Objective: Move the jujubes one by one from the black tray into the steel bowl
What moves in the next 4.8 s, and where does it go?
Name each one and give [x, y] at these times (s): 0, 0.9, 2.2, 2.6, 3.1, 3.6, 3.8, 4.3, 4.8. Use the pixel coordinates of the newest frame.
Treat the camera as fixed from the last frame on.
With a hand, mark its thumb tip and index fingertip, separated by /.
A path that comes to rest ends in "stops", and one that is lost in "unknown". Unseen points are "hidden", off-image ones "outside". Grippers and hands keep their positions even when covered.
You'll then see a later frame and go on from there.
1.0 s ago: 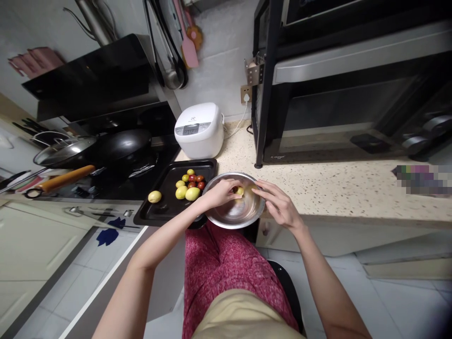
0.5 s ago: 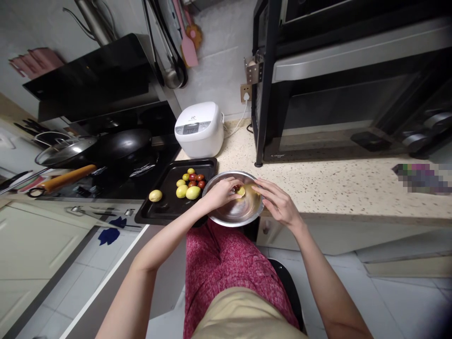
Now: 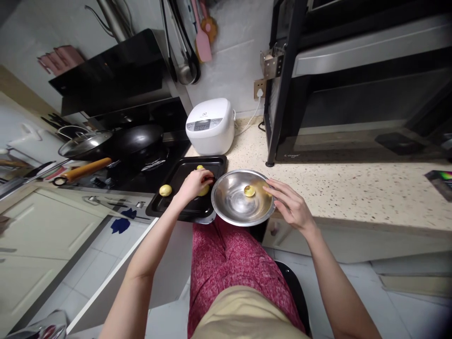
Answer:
glossy dark red jujube: [212, 180] [216, 178] [237, 193] stops
red and yellow mottled jujube: hidden hidden hidden hidden [213, 175] hidden hidden hidden [256, 202]
left hand: [212, 181]/[214, 179] [219, 183]/[222, 175] [212, 178]/[218, 173] [211, 180]/[218, 178] [215, 175]/[223, 171] [243, 206]/[254, 206] [245, 209]/[252, 211] [253, 206]/[256, 209] [248, 200]/[252, 203]

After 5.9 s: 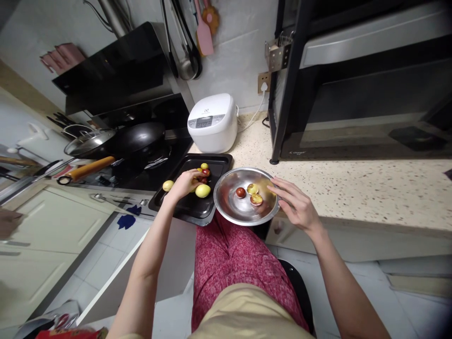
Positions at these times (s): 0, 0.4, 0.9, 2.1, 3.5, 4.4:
reddish-brown jujube: [205, 179] [205, 179] [210, 175] [236, 200] [231, 199] [231, 199]
red jujube with yellow streaks: [206, 172] [206, 172] [206, 172] [206, 172] [208, 172] [215, 164]
left hand: [202, 183]/[207, 178] [207, 187]/[210, 178] [213, 181]/[216, 171] [232, 204]/[236, 198] [231, 224]/[237, 212] [231, 224]/[239, 211]
right hand: [278, 201]/[268, 187] [278, 201]/[268, 187] [279, 201]/[268, 187] [278, 201]/[268, 188] [210, 174]/[208, 176] [218, 170]/[214, 168]

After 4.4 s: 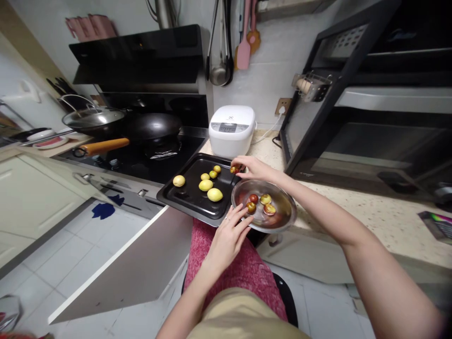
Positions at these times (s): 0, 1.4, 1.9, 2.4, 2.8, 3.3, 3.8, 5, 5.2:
red jujube with yellow streaks: [235, 169] [257, 214] stops
small golden yellow jujube: [217, 169] [217, 169] [217, 169] [217, 169] [233, 169] [274, 209] [268, 217] stops
left hand: [248, 229]/[257, 218] [249, 230]/[258, 219] [251, 231]/[258, 218] [252, 231]/[259, 217] [250, 230]/[259, 217] [251, 231]/[260, 218] [250, 230]/[260, 218] [213, 173]/[216, 171] [212, 175]/[217, 173]
right hand: [236, 175]/[232, 172] [266, 214]/[254, 212] [236, 177]/[226, 175] [219, 172]/[214, 170] [234, 175]/[228, 170] [274, 214]/[266, 208] [270, 217]/[264, 218] [287, 232]/[284, 220] [286, 234]/[282, 223]

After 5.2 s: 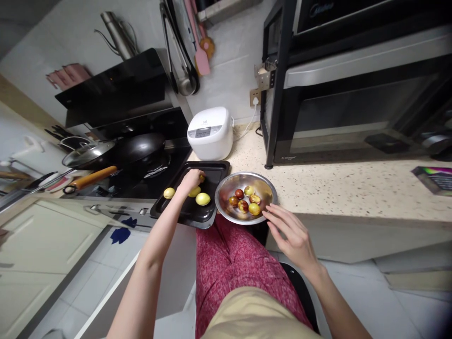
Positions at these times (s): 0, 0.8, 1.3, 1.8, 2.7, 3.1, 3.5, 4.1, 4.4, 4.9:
small green jujube: [201, 178] [211, 179] [241, 194] [244, 198] stops
small oval yellow jujube: [193, 184] [193, 184] [193, 184] [193, 184] [193, 184] [193, 182] [198, 176] [252, 189] stops
left hand: [202, 181]/[206, 178] [213, 183]/[215, 178] [245, 199]/[248, 193] [245, 200]/[249, 197] [188, 186]/[197, 183] [191, 187]/[197, 182] [201, 182]/[202, 174] [252, 195]/[258, 187] [253, 192]/[260, 189] [250, 193]/[257, 191]

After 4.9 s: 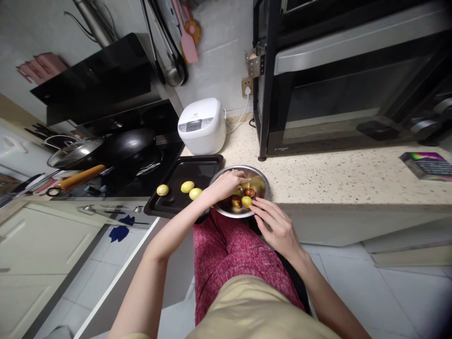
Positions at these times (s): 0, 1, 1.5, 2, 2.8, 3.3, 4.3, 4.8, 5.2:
large yellow-green jujube: [196, 193] [196, 193] [196, 193] [198, 194] [198, 193] [232, 185] [240, 190] stops
large yellow-green jujube: [187, 186] [187, 186] [187, 186] [187, 186] [187, 186] [187, 186] [187, 186] [190, 186] [199, 179]
left hand: [243, 186]/[250, 183] [219, 185]/[229, 178] [196, 202]/[198, 190] [203, 200]/[204, 187] [200, 198]/[199, 187] [239, 193]/[233, 183] [195, 189]/[196, 179] [191, 191]/[194, 181] [204, 183]/[203, 172]

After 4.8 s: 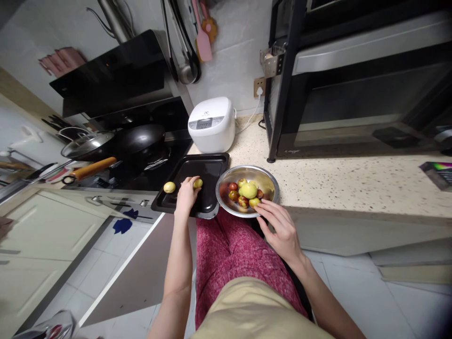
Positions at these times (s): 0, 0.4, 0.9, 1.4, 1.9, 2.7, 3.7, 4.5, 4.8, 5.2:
large yellow-green jujube: [249, 190] [249, 190] [249, 190] [249, 190] [248, 190] [249, 178] stops
large yellow-green jujube: [197, 183] [208, 176] [233, 181] stops
large pale yellow jujube: [169, 187] [169, 187] [169, 187] [169, 187] [169, 187] [169, 187] [170, 187] [225, 192] [244, 195] [248, 195]
left hand: [198, 188]/[201, 178] [212, 181]/[212, 170] [232, 187]/[241, 179] [233, 187]/[244, 172] [233, 190]/[239, 177] [233, 192]/[238, 180] [174, 192]/[173, 181] [228, 199]/[229, 185] [246, 202]/[250, 189] [250, 203]/[250, 190]
right hand: [261, 217]/[253, 207] [261, 218]/[252, 207] [260, 218]/[252, 208] [260, 217]/[253, 209] [258, 196]/[253, 187] [250, 185]/[245, 170] [250, 186]/[248, 174] [254, 186]/[242, 175] stops

